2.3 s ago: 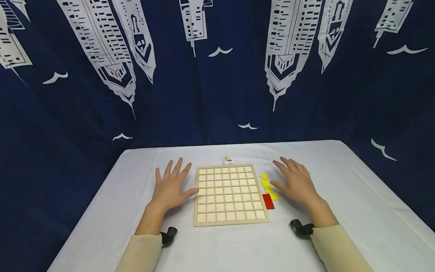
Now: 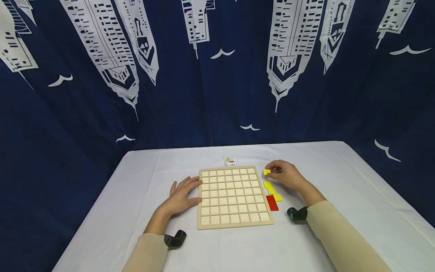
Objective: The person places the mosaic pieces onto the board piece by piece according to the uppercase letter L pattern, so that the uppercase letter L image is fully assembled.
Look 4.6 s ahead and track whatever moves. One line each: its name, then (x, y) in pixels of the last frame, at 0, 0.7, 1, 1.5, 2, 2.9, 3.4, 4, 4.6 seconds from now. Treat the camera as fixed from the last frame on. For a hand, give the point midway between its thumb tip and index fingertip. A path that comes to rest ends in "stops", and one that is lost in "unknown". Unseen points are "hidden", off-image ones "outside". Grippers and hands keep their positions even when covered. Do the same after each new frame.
yellow square tile: (266, 172) (251, 170) (242, 172) (228, 176) (222, 179) stops
right hand: (271, 172) (255, 171) (246, 172) (232, 176) (227, 179) (226, 179) (232, 172) (249, 171) (265, 177)

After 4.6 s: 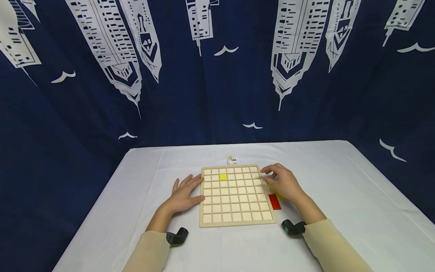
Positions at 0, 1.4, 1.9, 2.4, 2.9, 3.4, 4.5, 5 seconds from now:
yellow square tile: hidden (274, 183) (274, 181) (268, 178) (248, 176) (233, 179) (224, 183) (224, 185)
right hand: (268, 176) (278, 182) (279, 181) (271, 178) (252, 176) (236, 180) (228, 183) (229, 184)

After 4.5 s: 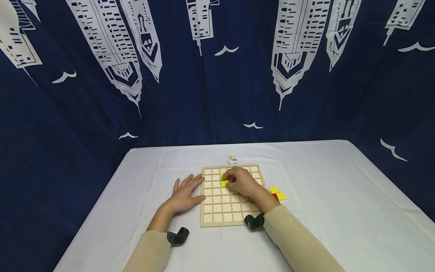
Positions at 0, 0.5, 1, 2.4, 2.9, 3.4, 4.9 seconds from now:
right hand: (229, 182) (229, 184) (238, 182) (277, 185) (277, 187) (278, 187) (275, 184)

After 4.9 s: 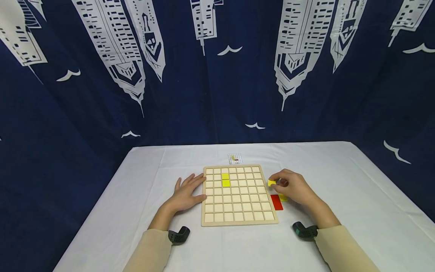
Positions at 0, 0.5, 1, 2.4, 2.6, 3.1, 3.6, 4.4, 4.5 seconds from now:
yellow square tile: (271, 183) (260, 181) (245, 184) (227, 190) stops
right hand: (276, 184) (265, 183) (249, 185) (230, 190) (231, 191) (236, 187) (254, 186) (278, 187) (281, 187)

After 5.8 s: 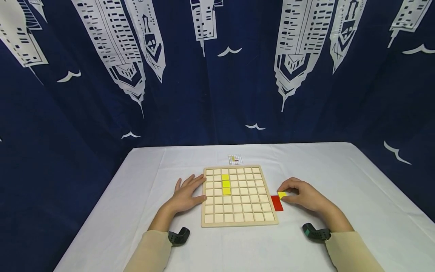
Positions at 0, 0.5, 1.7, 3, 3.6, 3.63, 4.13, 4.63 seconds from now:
yellow square tile: (283, 195) (281, 189) (256, 188) (227, 198) stops
right hand: (285, 196) (284, 190) (259, 190) (231, 199) (231, 200) (231, 200) (238, 198) (255, 191)

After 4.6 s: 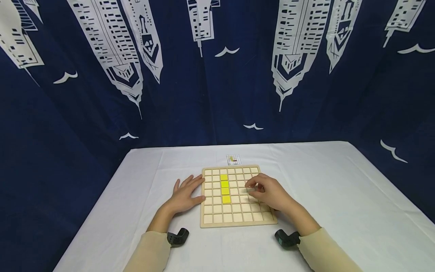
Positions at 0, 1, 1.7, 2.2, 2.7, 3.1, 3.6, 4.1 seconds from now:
red square tile: (274, 199) (274, 199) (275, 194) (276, 194) (276, 194) (276, 192) (271, 190) (262, 190)
right hand: (253, 191) (277, 193) (279, 193) (279, 195) (279, 194) (279, 193) (274, 192) (266, 192)

